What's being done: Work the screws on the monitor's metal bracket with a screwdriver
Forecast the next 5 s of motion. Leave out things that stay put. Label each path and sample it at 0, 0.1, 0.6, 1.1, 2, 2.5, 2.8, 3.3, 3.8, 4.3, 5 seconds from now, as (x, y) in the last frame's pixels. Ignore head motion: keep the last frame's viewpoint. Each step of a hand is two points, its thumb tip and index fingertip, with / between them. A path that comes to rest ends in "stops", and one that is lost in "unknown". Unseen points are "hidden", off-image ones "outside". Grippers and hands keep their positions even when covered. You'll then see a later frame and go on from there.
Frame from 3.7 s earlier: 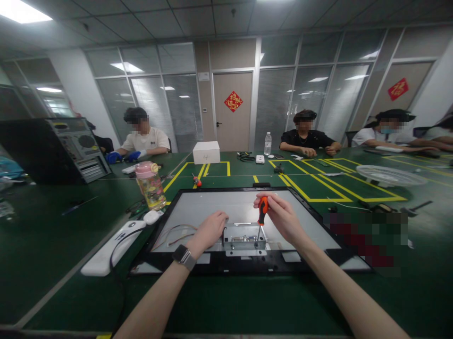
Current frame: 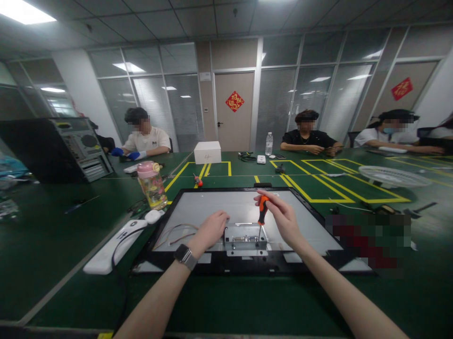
orange and black screwdriver: (261, 218) (262, 219) (262, 218) (263, 220) (252, 217) (249, 220) (247, 222) (240, 223) stops
right hand: (266, 202)/(258, 193) (263, 203)/(258, 194) (267, 200)/(258, 190) (269, 200)/(258, 195) (261, 203)/(259, 196) (257, 208)/(254, 199) (254, 210)/(251, 200) (247, 212)/(238, 200) (246, 211)/(239, 207) (248, 210)/(242, 206) (244, 213)/(237, 205)

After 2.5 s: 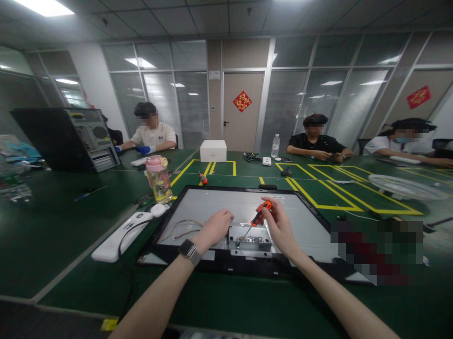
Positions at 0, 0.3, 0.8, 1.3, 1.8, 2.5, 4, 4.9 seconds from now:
orange and black screwdriver: (256, 220) (254, 222) (247, 223) (250, 225) (251, 222) (248, 222) (246, 221) (249, 225)
left hand: (229, 218)/(235, 220) (230, 218)/(236, 220) (231, 218)/(236, 220) (230, 218)/(236, 220) (229, 219)/(236, 214) (227, 221)/(237, 218) (225, 211)/(231, 213) (201, 194)/(199, 196)
right hand: (264, 209)/(262, 200) (261, 210)/(258, 201) (255, 212)/(246, 200) (254, 211)/(247, 207) (256, 211)/(250, 206) (251, 212)/(245, 204) (254, 207)/(245, 203) (258, 212)/(254, 208)

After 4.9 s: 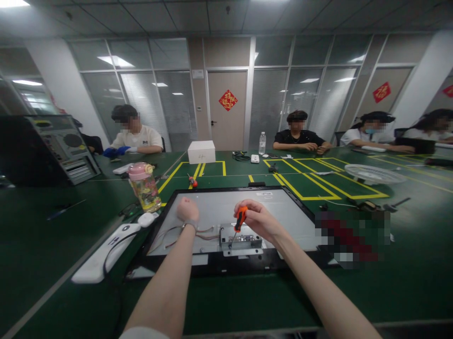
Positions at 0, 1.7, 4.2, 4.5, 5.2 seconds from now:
right hand: (245, 213)/(242, 209) (245, 213)/(238, 206) (241, 208)/(235, 203) (247, 202)/(241, 199) (244, 205)/(235, 201)

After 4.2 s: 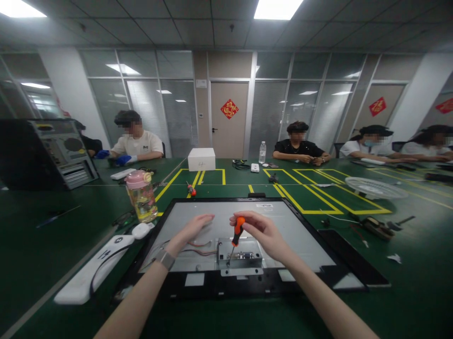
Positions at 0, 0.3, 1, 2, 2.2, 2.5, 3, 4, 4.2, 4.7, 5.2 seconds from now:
orange and black screwdriver: (236, 239) (239, 235) (236, 240) (238, 236) (238, 238) (236, 237) (239, 238) (239, 238) (246, 235) (261, 235) (261, 236)
right hand: (242, 224)/(235, 217) (248, 217)/(242, 213) (245, 220)/(236, 215) (242, 223)/(238, 211) (243, 223)/(237, 212) (244, 223)/(237, 209) (244, 224)/(240, 214) (246, 228)/(243, 209) (250, 224)/(252, 207) (262, 220)/(262, 208) (261, 221)/(260, 211)

